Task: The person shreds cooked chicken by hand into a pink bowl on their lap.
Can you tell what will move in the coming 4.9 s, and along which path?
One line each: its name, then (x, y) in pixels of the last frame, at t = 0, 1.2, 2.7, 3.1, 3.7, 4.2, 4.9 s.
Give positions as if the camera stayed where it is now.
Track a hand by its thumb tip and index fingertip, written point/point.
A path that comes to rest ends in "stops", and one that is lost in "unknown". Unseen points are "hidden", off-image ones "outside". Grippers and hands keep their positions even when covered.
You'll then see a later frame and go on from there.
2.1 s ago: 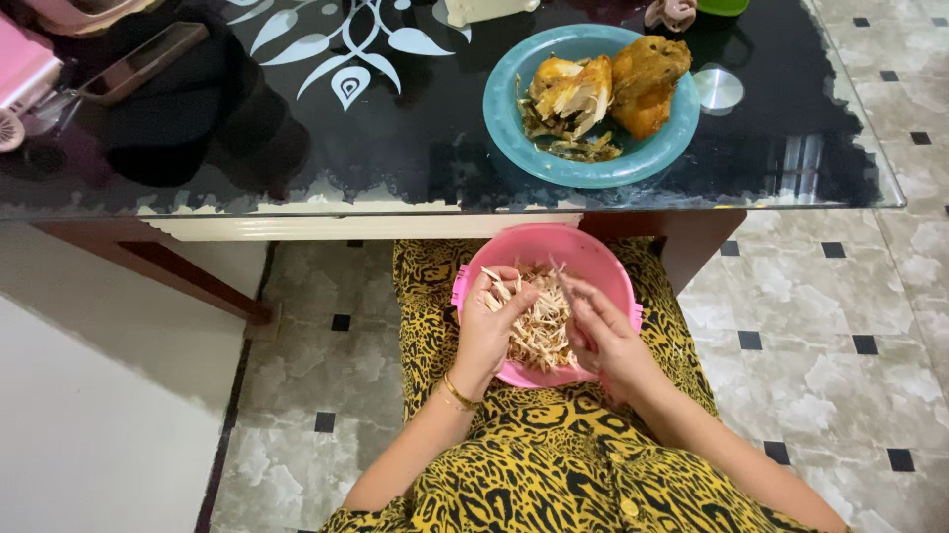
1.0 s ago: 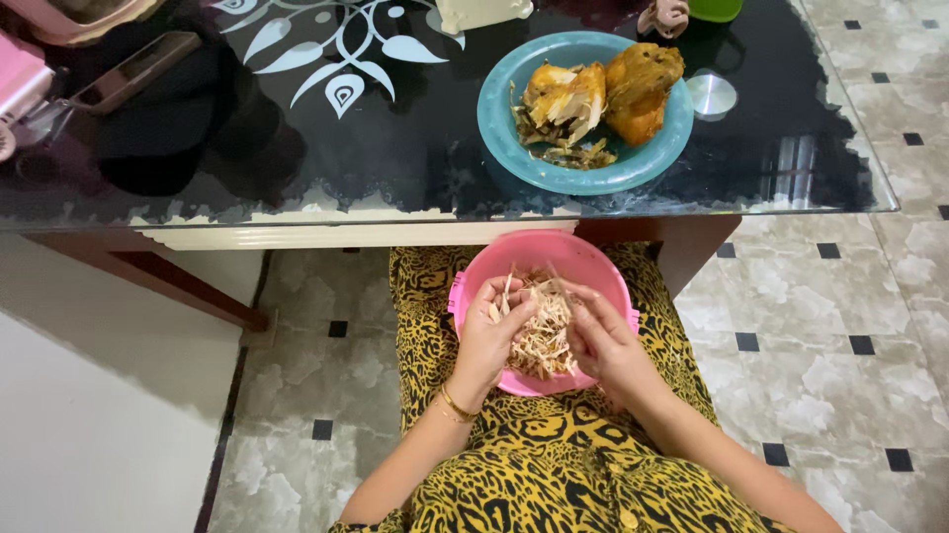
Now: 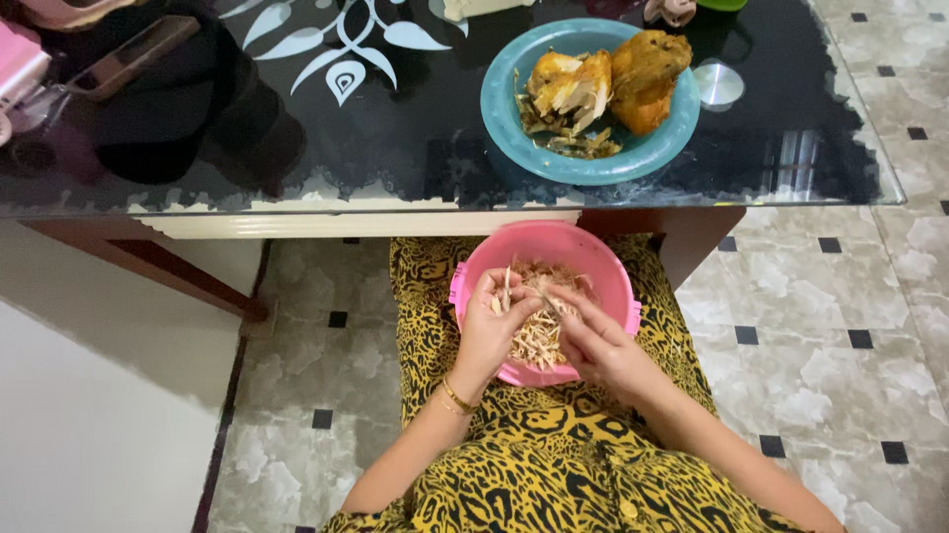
strips of white chicken meat: (506, 293) (525, 286) (506, 288) (507, 288) (509, 290) (518, 289) (523, 298)
left hand: (536, 300)/(520, 283) (518, 294)/(532, 271) (532, 298)/(519, 260) (533, 297)/(519, 259) (533, 293)/(522, 264) (535, 293)/(534, 278) (537, 299)/(537, 293)

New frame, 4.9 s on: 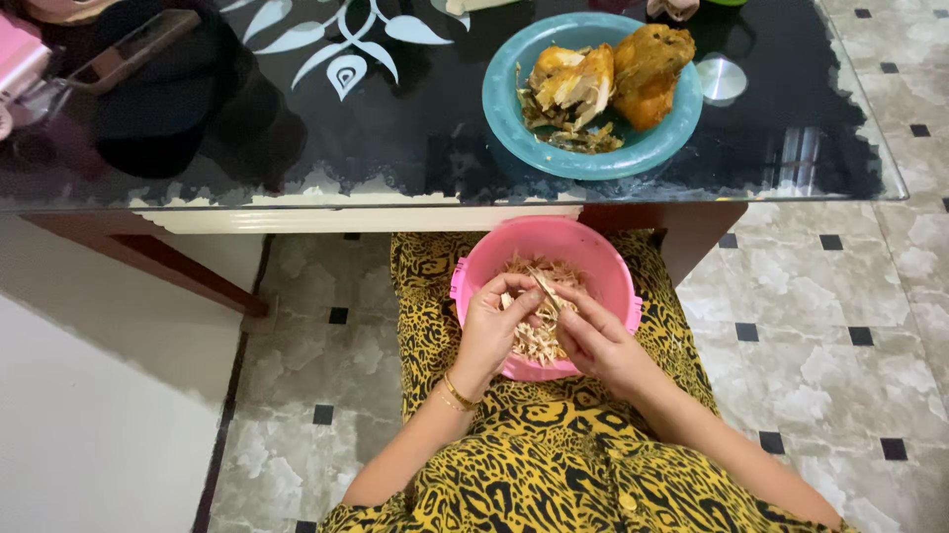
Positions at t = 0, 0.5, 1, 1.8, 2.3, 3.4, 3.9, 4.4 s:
left hand: (536, 293)/(536, 287) (537, 293)/(534, 284) (539, 292)/(530, 289) (536, 289)/(523, 289) (538, 292)/(523, 290) (524, 276)/(523, 270) (533, 288)/(518, 255) (530, 291)/(526, 271)

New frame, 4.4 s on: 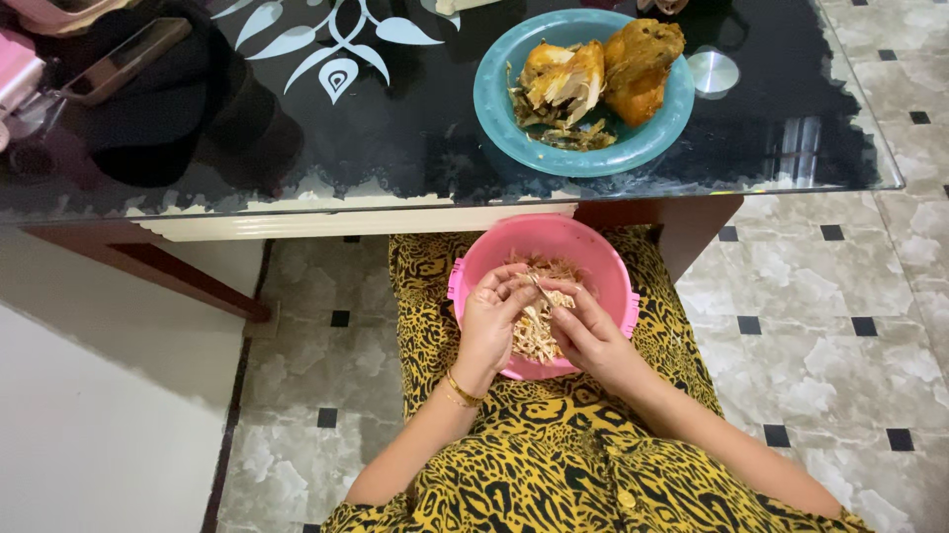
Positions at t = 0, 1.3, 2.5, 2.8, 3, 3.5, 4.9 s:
small knife with pink handle: (546, 298) (563, 288) (550, 300) (547, 301) (569, 277) (553, 297) (555, 297)
right hand: (557, 314)/(539, 285) (573, 304)/(554, 282) (566, 312)/(541, 287) (563, 315)/(539, 285) (574, 299)/(551, 272) (570, 309)/(548, 281) (568, 306)/(546, 280)

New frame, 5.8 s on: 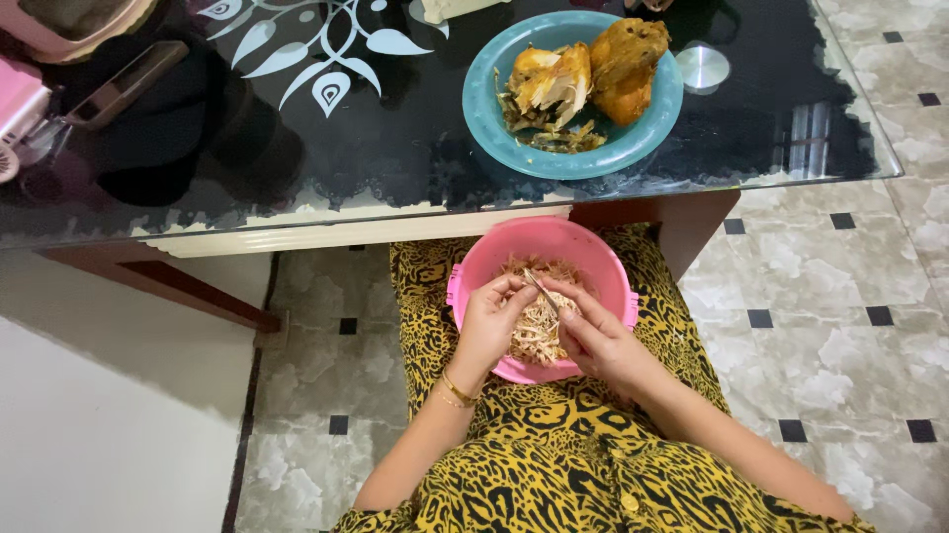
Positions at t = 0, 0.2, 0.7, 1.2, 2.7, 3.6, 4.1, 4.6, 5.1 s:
small knife with pink handle: (550, 299) (557, 298) (575, 281) (571, 282) (561, 300) (555, 297) (564, 287) (557, 295) (570, 287)
left hand: (534, 290)/(538, 292) (536, 290)/(538, 295) (538, 290)/(541, 294) (516, 287)/(523, 270) stops
right hand: (567, 314)/(545, 286) (565, 311)/(546, 280) (582, 298)/(564, 269) (583, 296)/(566, 275) (574, 305)/(555, 278) (573, 311)/(552, 284) (575, 302)/(556, 279) stops

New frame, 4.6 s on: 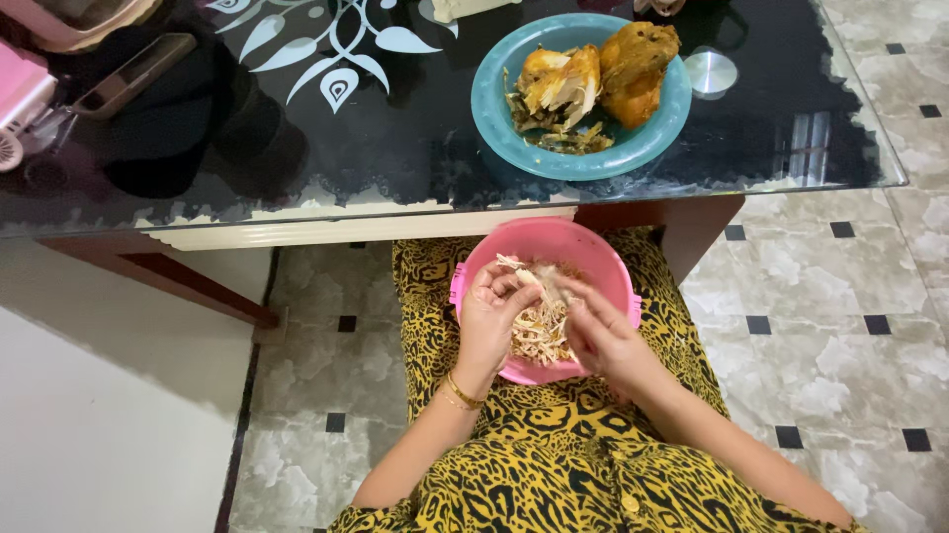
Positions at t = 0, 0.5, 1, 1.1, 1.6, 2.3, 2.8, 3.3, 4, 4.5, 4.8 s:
small knife with pink handle: (559, 295) (572, 287) (554, 299) (567, 292) (551, 297) (551, 297) (575, 285) (551, 300) (567, 290) (553, 304) (554, 306)
strips of white chicken meat: (520, 274) (520, 274) (523, 275) (519, 277) (522, 275) (521, 270) (517, 276) (517, 275) (506, 275) stops

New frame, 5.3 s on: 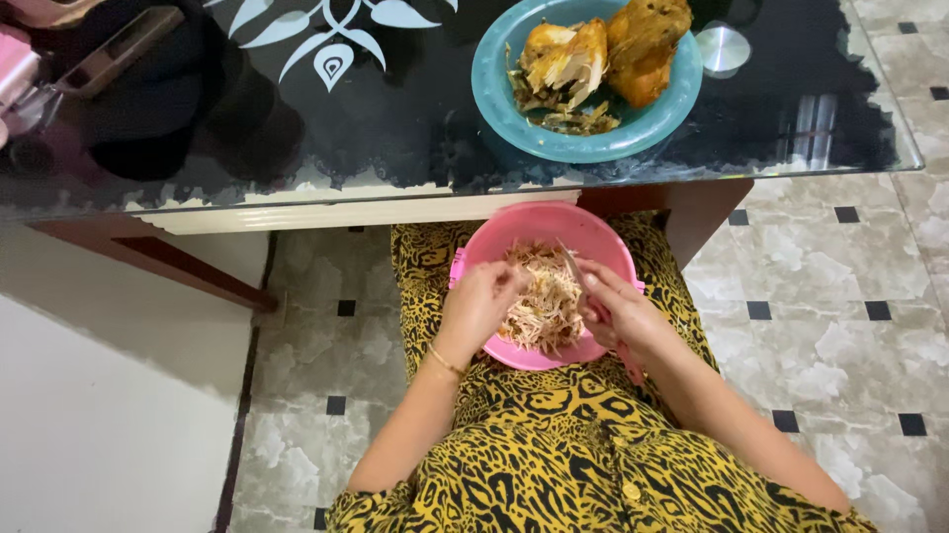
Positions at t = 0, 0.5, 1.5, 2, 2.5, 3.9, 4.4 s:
small knife with pink handle: (587, 292) (583, 285) (552, 286) (564, 281) (556, 284) (582, 275) (606, 260)
strips of white chicken meat: (516, 278) (523, 274) (537, 263) (532, 270) (538, 266) hidden hidden
left hand: (527, 284)/(515, 283) (523, 314)/(521, 305) (538, 276)/(543, 272) (534, 278)/(543, 275) (536, 277)/(540, 279) (540, 272)/(528, 266) (598, 52)/(613, 36)
right hand: (590, 281)/(572, 266) (588, 282)/(569, 274) (569, 299)/(548, 273) (574, 292)/(553, 263) (574, 293)/(553, 266) (596, 290)/(577, 275) (621, 276)/(598, 262)

